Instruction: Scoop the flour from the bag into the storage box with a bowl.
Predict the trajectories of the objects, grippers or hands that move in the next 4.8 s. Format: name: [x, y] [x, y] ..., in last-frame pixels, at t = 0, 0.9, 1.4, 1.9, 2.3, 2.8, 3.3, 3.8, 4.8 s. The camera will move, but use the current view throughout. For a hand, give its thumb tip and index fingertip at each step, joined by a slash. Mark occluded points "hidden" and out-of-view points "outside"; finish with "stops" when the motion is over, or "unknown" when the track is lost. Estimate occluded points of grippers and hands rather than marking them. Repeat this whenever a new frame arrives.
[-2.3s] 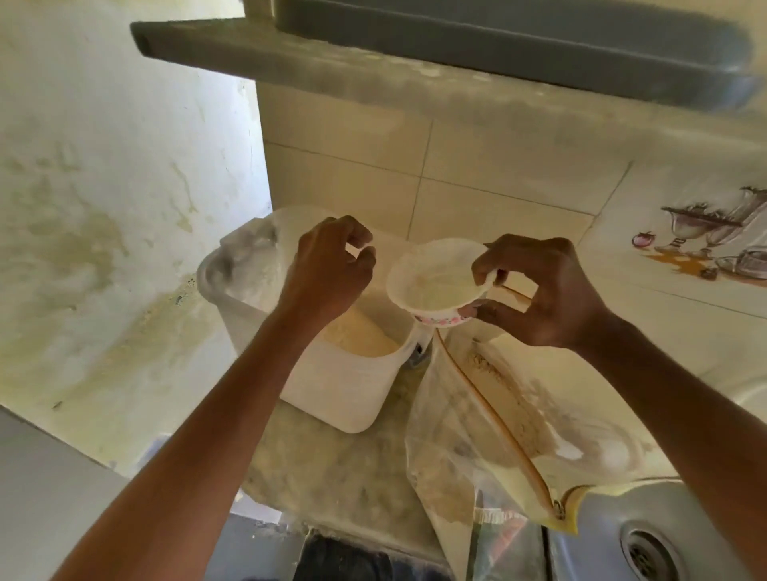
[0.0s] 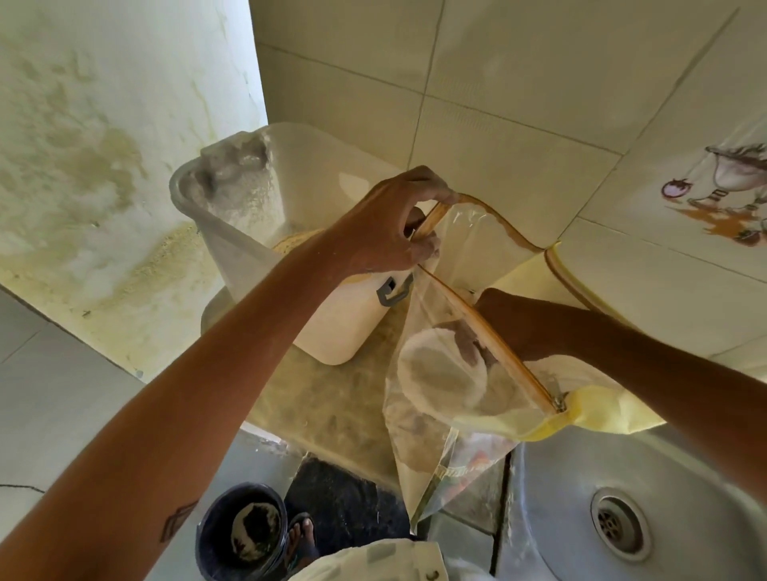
small white bowl with pink pattern: [441, 373] [505, 281] [434, 213] [337, 191] [334, 246] [357, 271] [357, 273] [330, 262] [483, 249]
left hand: [433, 242]/[451, 204] [431, 205]/[437, 185] [297, 171]/[296, 152] [263, 162]/[276, 170] [263, 161]/[279, 170] [274, 165]/[282, 175] [272, 165]/[283, 175] [278, 165]/[286, 174] [413, 185]/[420, 190]
right hand: [481, 350]/[467, 353] [538, 312]/[540, 288] [466, 244]/[473, 219] [338, 213]/[352, 207] [342, 255]/[353, 242] [329, 260]/[357, 241] [326, 267]/[352, 251] [320, 254]/[353, 252] [514, 282]/[525, 263]

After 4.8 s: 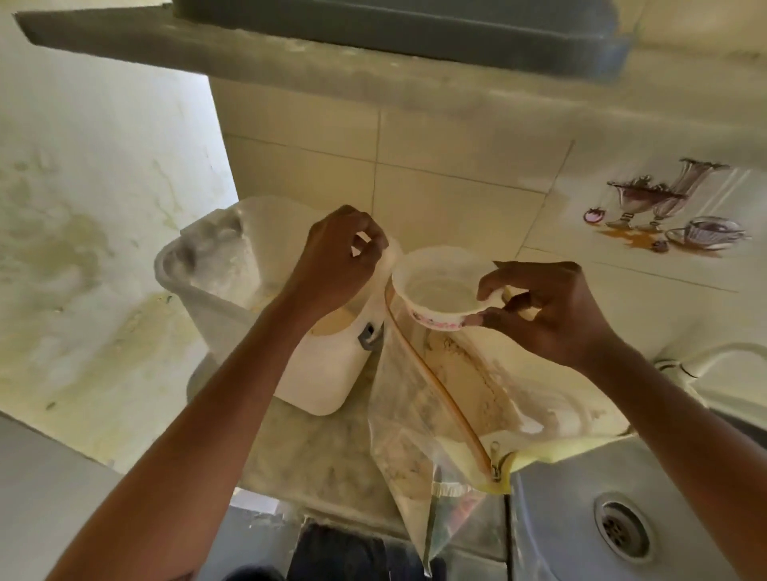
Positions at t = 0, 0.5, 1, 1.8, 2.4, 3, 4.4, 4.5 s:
small white bowl with pink pattern: [443, 289] [548, 400] [526, 386] [474, 338] [456, 359] [448, 391] [449, 314] [444, 304]
clear flour bag with yellow zippered top: [473, 413] [451, 401] [437, 405] [433, 395] [452, 397] [463, 382] [462, 392] [462, 392]
left hand: [377, 241]/[383, 244] [459, 289]/[450, 255] [437, 309]/[440, 275] [423, 289]/[432, 264] [403, 292]/[419, 258] [399, 291]/[416, 253] [371, 248]/[378, 234] [344, 245]/[351, 230]
right hand: [474, 313]/[481, 296] [594, 398]/[592, 396] [559, 391]/[559, 382] [500, 329]/[498, 336] [458, 342]/[446, 332] [436, 370]/[433, 364] [486, 321]/[477, 307] [482, 310]/[472, 295]

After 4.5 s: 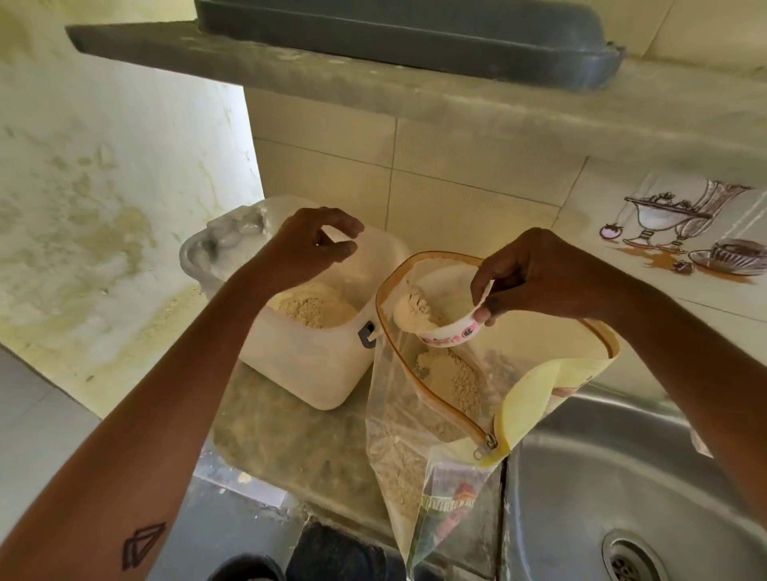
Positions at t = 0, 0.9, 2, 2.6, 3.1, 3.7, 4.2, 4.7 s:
small white bowl with pink pattern: [443, 308] [329, 296] [344, 314] [361, 255] [454, 346] [437, 359] [417, 418] [405, 429]
left hand: [355, 245]/[362, 232] [284, 228]/[284, 216] [304, 236]/[304, 230] [306, 235]/[309, 228] [410, 301]/[416, 288] [400, 299]/[416, 266] [402, 296]/[413, 261] [401, 294]/[410, 257]
right hand: [481, 317]/[471, 301] [337, 297]/[342, 286] [336, 293]/[353, 291] [377, 258]/[393, 250] [468, 344]/[468, 333] [453, 369]/[447, 357] [441, 408]/[435, 405] [432, 401]/[432, 402]

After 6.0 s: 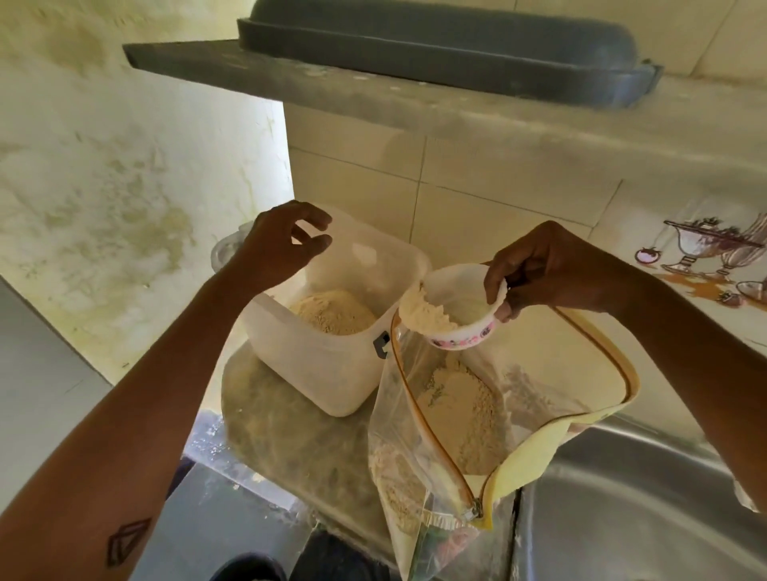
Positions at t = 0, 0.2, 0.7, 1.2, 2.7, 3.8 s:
small white bowl with pink pattern: [453, 307] [403, 281] [333, 299] [338, 316] [340, 296] [347, 294]
left hand: [328, 239]/[328, 226] [305, 239]/[302, 223] [298, 238]/[295, 227] [300, 239]/[299, 235] [299, 238]/[300, 237] [292, 238]/[297, 236]
right hand: [501, 313]/[487, 296] [440, 286]/[434, 273] [345, 302]/[353, 293] [341, 305]/[349, 297] [341, 292]/[362, 284] [325, 265]/[364, 268]

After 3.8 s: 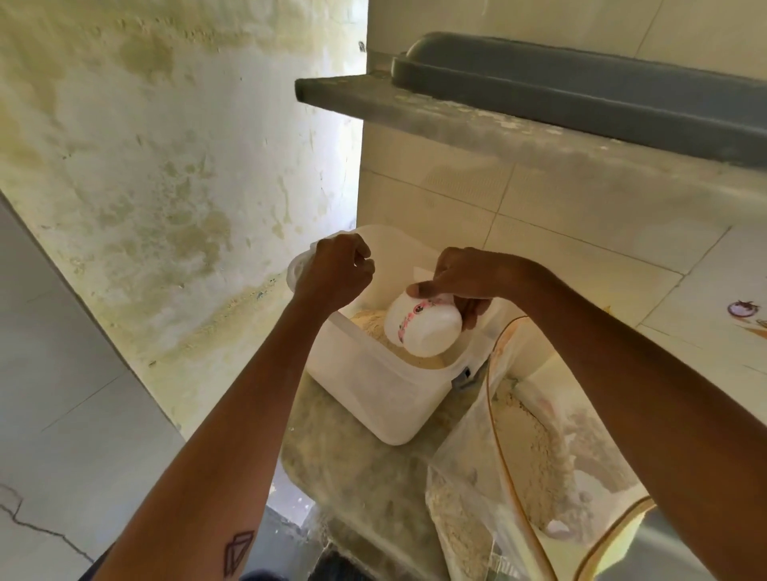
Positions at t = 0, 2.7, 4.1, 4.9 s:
small white bowl with pink pattern: [423, 322] [505, 466] [510, 329] [404, 319]
clear flour bag with yellow zippered top: [545, 467] [554, 453] [540, 461] [540, 461]
left hand: [366, 260]/[369, 258] [505, 333]/[522, 292] [357, 255]/[365, 238] [350, 256]/[363, 240]
right hand: [406, 292]/[440, 296] [537, 450]/[530, 444] [555, 349]/[546, 332] [412, 320]/[419, 313]

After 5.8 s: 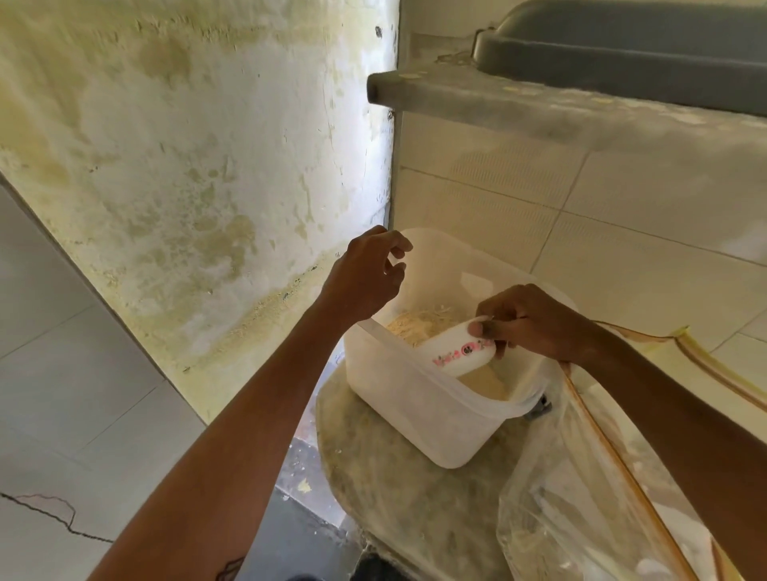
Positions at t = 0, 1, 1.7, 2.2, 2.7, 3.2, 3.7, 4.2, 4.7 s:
small white bowl with pink pattern: [458, 349] [465, 353] [635, 353] [616, 445] [592, 434] [583, 460] [572, 490] [560, 523] [604, 443]
clear flour bag with yellow zippered top: [611, 479] [611, 479] [611, 479] [631, 500] [638, 497] [642, 494] [640, 483] [642, 480] [629, 499]
left hand: [399, 264]/[409, 249] [398, 263]/[408, 247] [519, 280]/[527, 274] [597, 368]/[608, 336] [590, 374]/[622, 335] [588, 369]/[615, 326] [585, 366]/[613, 322] [589, 377]/[616, 320] [597, 391]/[628, 347]
right hand: [465, 325]/[477, 338] [462, 313]/[480, 340] [679, 354]/[681, 342] [644, 470]/[647, 451] [626, 451]/[614, 442] [617, 486]/[619, 495] unknown

